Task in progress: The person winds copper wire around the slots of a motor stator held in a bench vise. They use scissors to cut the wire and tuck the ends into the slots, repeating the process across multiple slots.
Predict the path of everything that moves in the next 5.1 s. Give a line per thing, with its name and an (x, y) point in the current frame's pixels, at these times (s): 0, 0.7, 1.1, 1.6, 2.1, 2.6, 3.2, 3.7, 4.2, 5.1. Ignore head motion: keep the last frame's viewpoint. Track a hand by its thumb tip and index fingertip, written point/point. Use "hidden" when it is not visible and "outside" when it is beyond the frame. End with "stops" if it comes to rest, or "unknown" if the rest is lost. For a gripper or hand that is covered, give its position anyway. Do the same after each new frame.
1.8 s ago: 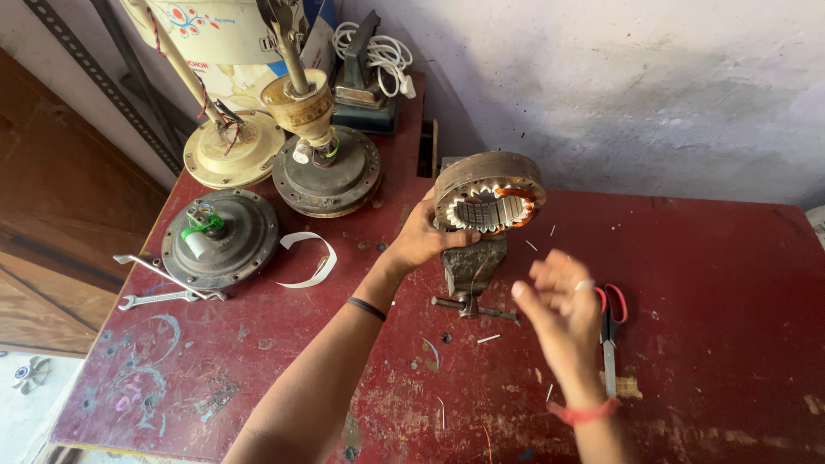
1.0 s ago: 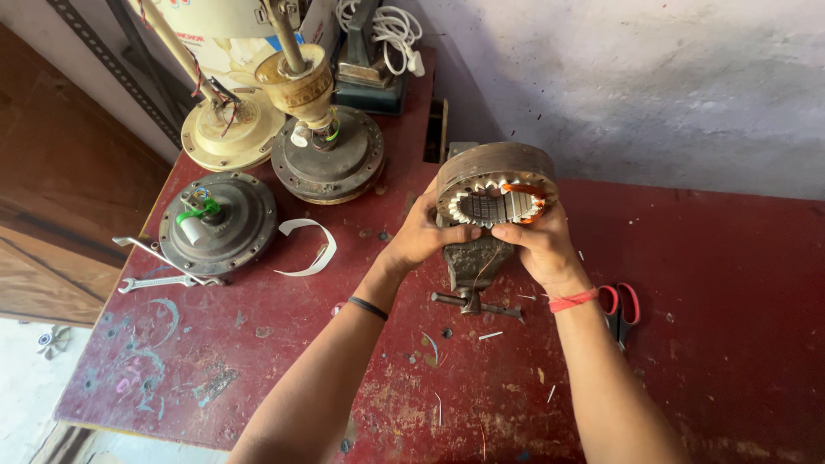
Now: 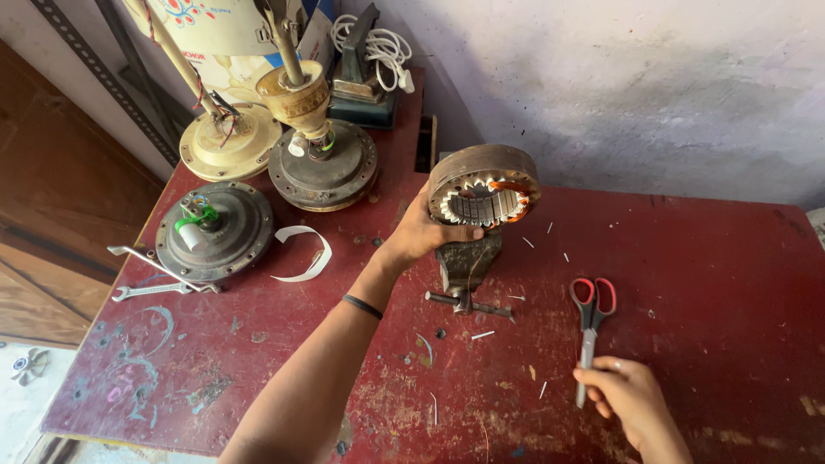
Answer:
red and black handled scissors: (589, 333) (557, 296) (529, 289) (518, 295) (528, 298) (655, 164) (538, 119) (542, 133) (608, 278) (543, 273)
left hand: (479, 236)/(468, 171) (483, 234)/(469, 171) (484, 233)/(470, 169) (484, 235)/(473, 171) (483, 235)/(471, 168) (478, 235)/(467, 167) (482, 235)/(471, 178) (483, 238)/(468, 177) (479, 235)/(464, 169) (470, 239)/(475, 192)
right hand: (578, 376)/(578, 376) (507, 250)/(509, 241) (499, 247)/(503, 242) (496, 246)/(502, 246) (501, 252)/(506, 249) (576, 161)/(570, 158) (515, 171)/(506, 175) (524, 180)/(517, 186) (543, 249)/(547, 239) (497, 244)/(501, 232)

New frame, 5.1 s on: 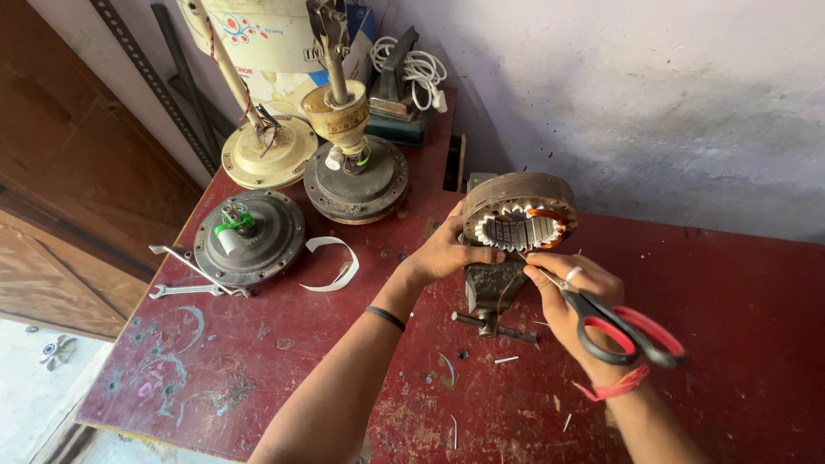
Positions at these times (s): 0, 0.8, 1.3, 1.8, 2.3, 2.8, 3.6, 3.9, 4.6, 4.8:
red and black handled scissors: (580, 303) (512, 323) (664, 372) (637, 379) (624, 372) stops
thin copper wire: (500, 303) (500, 303) (500, 303) (500, 303) (500, 303) (499, 285) (523, 305) (508, 344) (520, 266) (517, 280)
left hand: (500, 261)/(506, 214) (498, 260)/(500, 202) (502, 257)/(502, 211) (501, 253)/(501, 204) (502, 254)/(504, 211) (501, 248)/(497, 197) (501, 254)/(502, 209) (502, 251)/(502, 209) (500, 250)/(503, 219) (499, 249)/(500, 204)
right hand: (529, 268)/(534, 256) (494, 268)/(499, 258) (597, 316)/(591, 311) (620, 383)/(621, 388) (627, 364)/(643, 368) (510, 251)/(527, 251) (522, 331)/(520, 334) (489, 446)/(491, 450) (521, 252)/(527, 248) (526, 266)/(523, 270)

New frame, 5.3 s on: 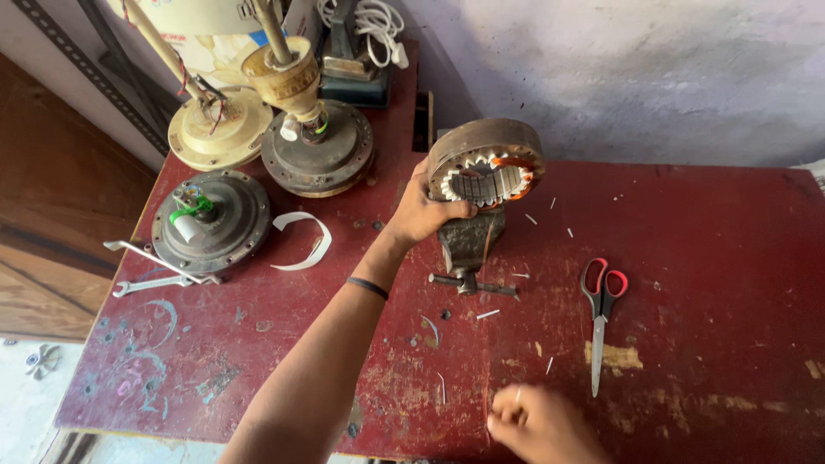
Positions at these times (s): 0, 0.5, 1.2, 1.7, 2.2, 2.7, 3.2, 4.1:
thin copper wire: (486, 316) (494, 322) (480, 302) (496, 301) (481, 262) (481, 289) (478, 322) (529, 234)
left hand: (472, 211)/(470, 164) (469, 210)/(470, 179) (473, 210)/(475, 181) (470, 208)/(471, 175) (469, 211)/(471, 177) (473, 210)/(469, 166) (488, 256)/(497, 231) (485, 243)/(488, 229)
right hand: (488, 419)/(497, 419) (500, 220)/(498, 220) (453, 360)/(446, 359) (515, 299)/(485, 289) (477, 285)/(471, 294) (469, 335)/(481, 325) (472, 384)/(472, 382) (530, 263)/(527, 261)

